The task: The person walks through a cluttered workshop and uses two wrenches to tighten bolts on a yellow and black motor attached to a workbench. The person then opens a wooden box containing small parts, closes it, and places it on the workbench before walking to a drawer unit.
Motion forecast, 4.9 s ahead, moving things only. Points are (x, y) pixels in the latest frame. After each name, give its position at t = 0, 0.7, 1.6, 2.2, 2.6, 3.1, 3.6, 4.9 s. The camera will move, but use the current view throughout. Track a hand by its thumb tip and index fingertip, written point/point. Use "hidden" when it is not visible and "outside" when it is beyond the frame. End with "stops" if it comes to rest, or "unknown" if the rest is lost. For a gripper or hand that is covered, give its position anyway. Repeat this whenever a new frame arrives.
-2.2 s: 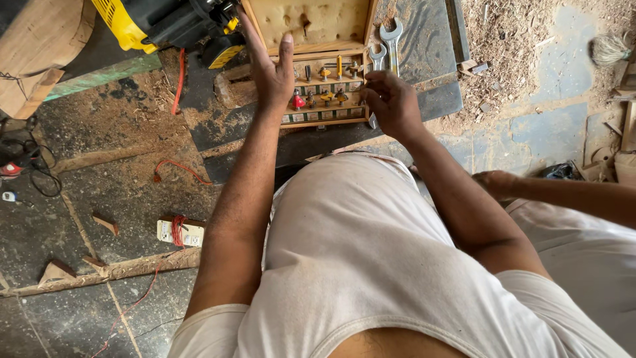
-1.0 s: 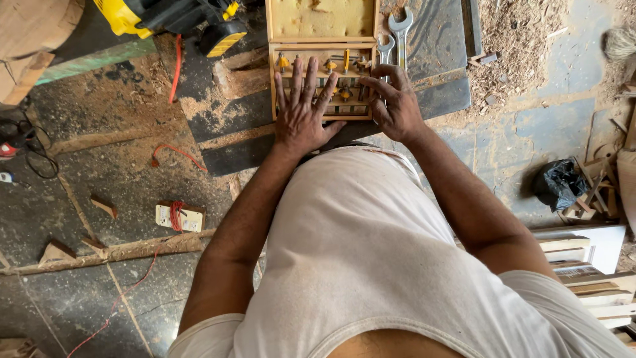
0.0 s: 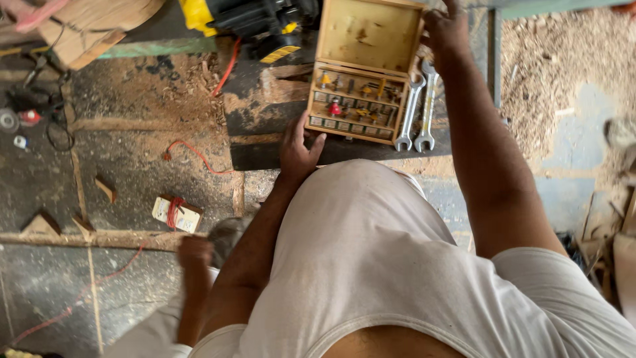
wooden router bit box: (363, 75) (359, 99) (350, 105) (354, 105) (352, 108) (355, 104) (350, 106) (350, 115)
pair of steel wrenches: (419, 107) (419, 107) (419, 107) (419, 107) (419, 107) (419, 107) (464, 107) (442, 93)
left hand: (324, 134)/(306, 109) (299, 124)/(303, 112) (338, 155)/(341, 146) (347, 150)/(353, 149) (344, 143)/(347, 147) (338, 154)/(339, 119) (324, 142)/(367, 92) unknown
right hand: (423, 5)/outside (416, 126)/(419, 111) (362, 154)/(353, 81) (366, 156)/(359, 81) (364, 157)/(361, 79) (363, 152)/(366, 78) (389, 133)/(416, 110) (432, 127)/(449, 89)

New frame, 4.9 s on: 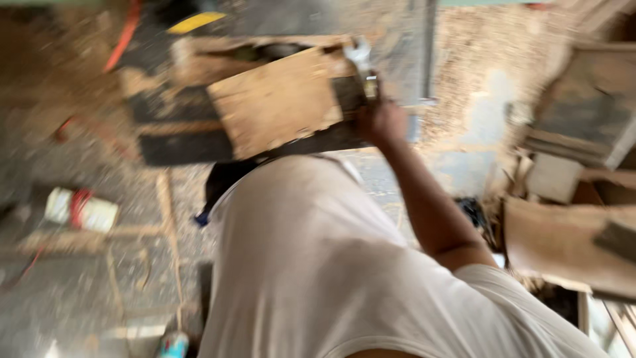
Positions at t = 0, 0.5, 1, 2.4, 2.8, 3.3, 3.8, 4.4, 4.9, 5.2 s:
wooden router bit box: (276, 101) (276, 101) (276, 101) (47, 189) outside outside outside outside outside outside
pair of steel wrenches: (368, 80) (350, 81) (369, 85) (109, 147) outside outside outside outside outside outside
right hand: (361, 111)/(377, 71) (322, 116)/(332, 82) (354, 102)/(360, 90) (127, 162)/(118, 153) outside outside outside outside outside outside

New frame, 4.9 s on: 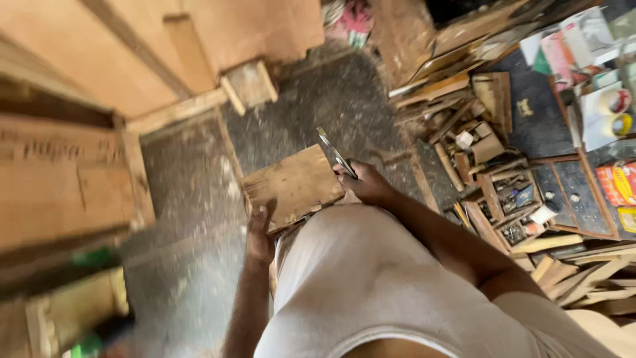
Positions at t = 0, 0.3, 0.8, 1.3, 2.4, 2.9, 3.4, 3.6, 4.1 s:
wooden router bit box: (293, 187) (336, 54) outside outside (535, 73) (579, 54) hidden hidden hidden
pair of steel wrenches: (340, 159) (403, 91) (427, 34) (457, 51) (468, 128) (505, 112) (545, 108) (476, 130) (426, 107)
clear plastic box with white parts: hidden hidden hidden hidden hidden (552, 3) (549, 39) (557, 59) hidden
left hand: (262, 209)/(263, 197) (295, 85)/(295, 86) (344, 8)/(344, 12) outside unknown
right hand: (341, 175)/(337, 168) (387, 108)/(385, 107) (416, 32)/(414, 33) (443, 39)/(438, 49) (475, 115)/(471, 128) (517, 102)/(512, 112) (557, 95)/(546, 106) (480, 117)/(475, 129) (426, 98)/(423, 101)

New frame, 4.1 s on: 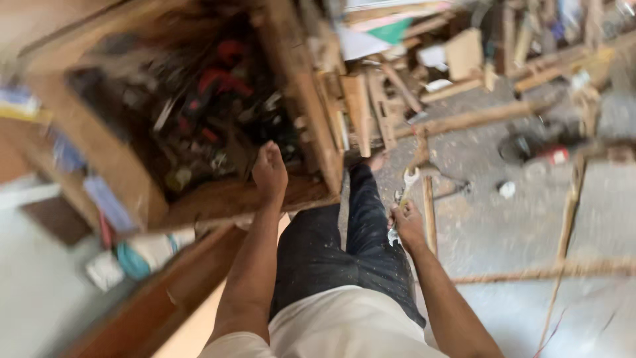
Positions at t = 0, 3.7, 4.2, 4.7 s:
flat translucent blue plastic case: (107, 204) (107, 204) (106, 217) (104, 231)
left hand: (275, 143)/(273, 139) (178, 211)/(193, 219) (167, 215)/(184, 226) (165, 217)/(182, 225)

